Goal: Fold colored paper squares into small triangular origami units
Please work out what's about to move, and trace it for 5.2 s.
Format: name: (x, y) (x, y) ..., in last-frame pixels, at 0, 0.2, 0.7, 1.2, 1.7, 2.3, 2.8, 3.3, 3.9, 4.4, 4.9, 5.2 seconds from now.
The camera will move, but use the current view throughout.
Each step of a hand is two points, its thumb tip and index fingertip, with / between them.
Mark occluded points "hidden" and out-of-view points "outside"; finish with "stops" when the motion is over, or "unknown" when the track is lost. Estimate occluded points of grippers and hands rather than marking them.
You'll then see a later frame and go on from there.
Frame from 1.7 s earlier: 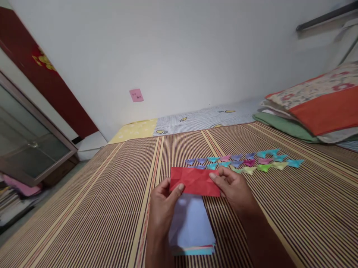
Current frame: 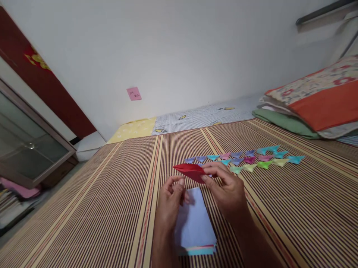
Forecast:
red paper square: (192, 172) (186, 174) (188, 173) (192, 176) (190, 174) (193, 177) (192, 179) (198, 188) (200, 198) (188, 188) (190, 184) (190, 180)
left hand: (186, 178)/(187, 179) (188, 179)/(189, 173) (188, 178)/(179, 168) (194, 182)/(194, 185) (177, 175)/(179, 174) (187, 178)/(180, 163) (184, 176)/(184, 167) (191, 182)/(196, 184) (196, 180)/(199, 179) (178, 174)/(182, 179) (179, 174)/(181, 181) (183, 174)/(185, 177)
right hand: (202, 175)/(200, 176) (196, 177)/(197, 181) (195, 176)/(199, 183) (201, 176)/(200, 172) (207, 175)/(200, 177) (207, 175)/(203, 174) (209, 175)/(204, 175) (208, 175)/(201, 177) (204, 175)/(201, 173) (198, 186)/(199, 189) (198, 188)/(196, 183) (200, 185)/(197, 184)

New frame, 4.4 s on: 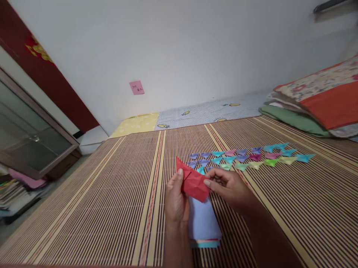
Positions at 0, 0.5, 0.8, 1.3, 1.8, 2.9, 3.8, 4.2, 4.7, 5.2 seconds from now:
red paper square: (194, 182) (196, 179) (196, 175) (197, 175) (202, 173) (211, 188) (197, 180) (204, 176) (200, 183) (201, 183)
left hand: (184, 169)/(188, 174) (185, 169)/(186, 175) (189, 169)/(191, 172) (193, 171)/(188, 176) (201, 174)/(204, 186) (205, 182)/(202, 190) (193, 176)/(192, 178) (198, 172)/(197, 165) (199, 177)/(205, 171) (196, 180)/(199, 167)
right hand: (204, 181)/(205, 185) (204, 183)/(202, 179) (206, 180)/(202, 179) (210, 168)/(203, 165) (205, 173)/(206, 166) (215, 166)/(213, 169) (200, 183)/(199, 180) (202, 174)/(206, 181) (201, 175)/(198, 177) (209, 176)/(199, 172)

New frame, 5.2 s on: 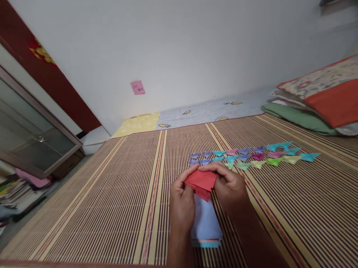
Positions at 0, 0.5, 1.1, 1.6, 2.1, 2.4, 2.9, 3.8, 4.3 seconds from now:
red paper square: (201, 182) (200, 179) (203, 179) (211, 184) (203, 177) (202, 176) (204, 184) (198, 181) (195, 183)
left hand: (196, 180)/(199, 167) (192, 176)/(191, 164) (201, 174)/(199, 173) (215, 185)/(214, 183) (201, 175)/(201, 176) (196, 174)/(192, 165) (198, 183)/(200, 175) (198, 180)/(194, 175) (193, 175)/(191, 175)
right hand: (210, 176)/(199, 171) (211, 175)/(197, 172) (207, 168)/(206, 171) (210, 167)/(210, 172) (207, 169)/(209, 175) (208, 168)/(210, 174) (208, 168)/(211, 179) (203, 174)/(201, 176) (202, 175)/(201, 180)

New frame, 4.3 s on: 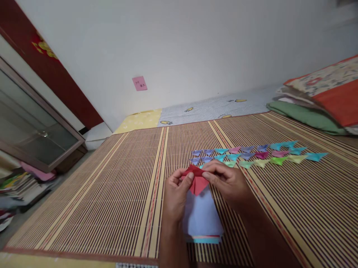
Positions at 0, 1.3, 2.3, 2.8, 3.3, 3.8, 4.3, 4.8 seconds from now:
red paper square: (197, 179) (199, 178) (201, 181) (201, 182) (201, 182) (207, 184) (206, 187) (201, 179)
left hand: (195, 172)/(193, 172) (200, 174)/(192, 173) (202, 175)/(200, 179) (206, 177)/(201, 180) (205, 176)/(202, 180) (210, 181)/(208, 181) (209, 180)/(207, 185) (200, 174)/(198, 175)
right hand: (204, 172)/(203, 177) (202, 169)/(205, 176) (203, 172)/(207, 180) (204, 172)/(207, 180) (203, 172)/(205, 170) (207, 168)/(207, 176) (203, 172)/(201, 178) (201, 173)/(202, 176)

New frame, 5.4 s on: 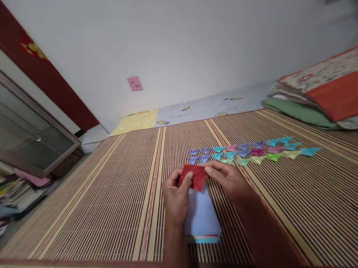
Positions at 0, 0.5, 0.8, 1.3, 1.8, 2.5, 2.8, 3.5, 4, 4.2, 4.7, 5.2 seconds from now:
red paper square: (195, 177) (196, 176) (196, 178) (194, 179) (197, 182) (194, 182) (201, 186) (202, 181) (199, 182) (199, 182) (195, 178) (184, 175)
left hand: (193, 172)/(192, 177) (193, 173)/(197, 176) (197, 172)/(196, 174) (196, 172)/(196, 179) (200, 175)/(199, 183) (194, 175)/(193, 181) (202, 180)/(201, 186) (193, 173)/(201, 179) (207, 179)/(198, 177) (206, 178)/(200, 173) (198, 175)/(196, 172) (187, 171)/(184, 173)
right hand: (203, 168)/(202, 175) (204, 164)/(202, 174) (205, 164)/(201, 171) (202, 174)/(202, 181) (200, 180)/(206, 187) (203, 178)/(207, 188) (207, 176)/(205, 177) (205, 169)/(207, 173) (202, 169)/(206, 174) (204, 169)/(207, 175) (200, 175)/(206, 182) (203, 172)/(206, 179)

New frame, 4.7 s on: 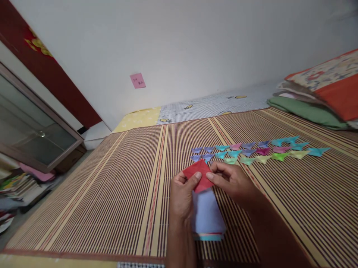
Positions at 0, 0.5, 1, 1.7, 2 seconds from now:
red paper square: (200, 176) (189, 173) (204, 183) (210, 180) (211, 178)
left hand: (204, 173)/(201, 170) (192, 168)/(188, 170) (209, 174)/(210, 187) (208, 172)/(213, 173) (208, 173)/(211, 174)
right hand: (205, 173)/(211, 180) (209, 170)/(212, 176) (207, 175)/(202, 169) (208, 165)/(204, 165) (212, 163)/(207, 163)

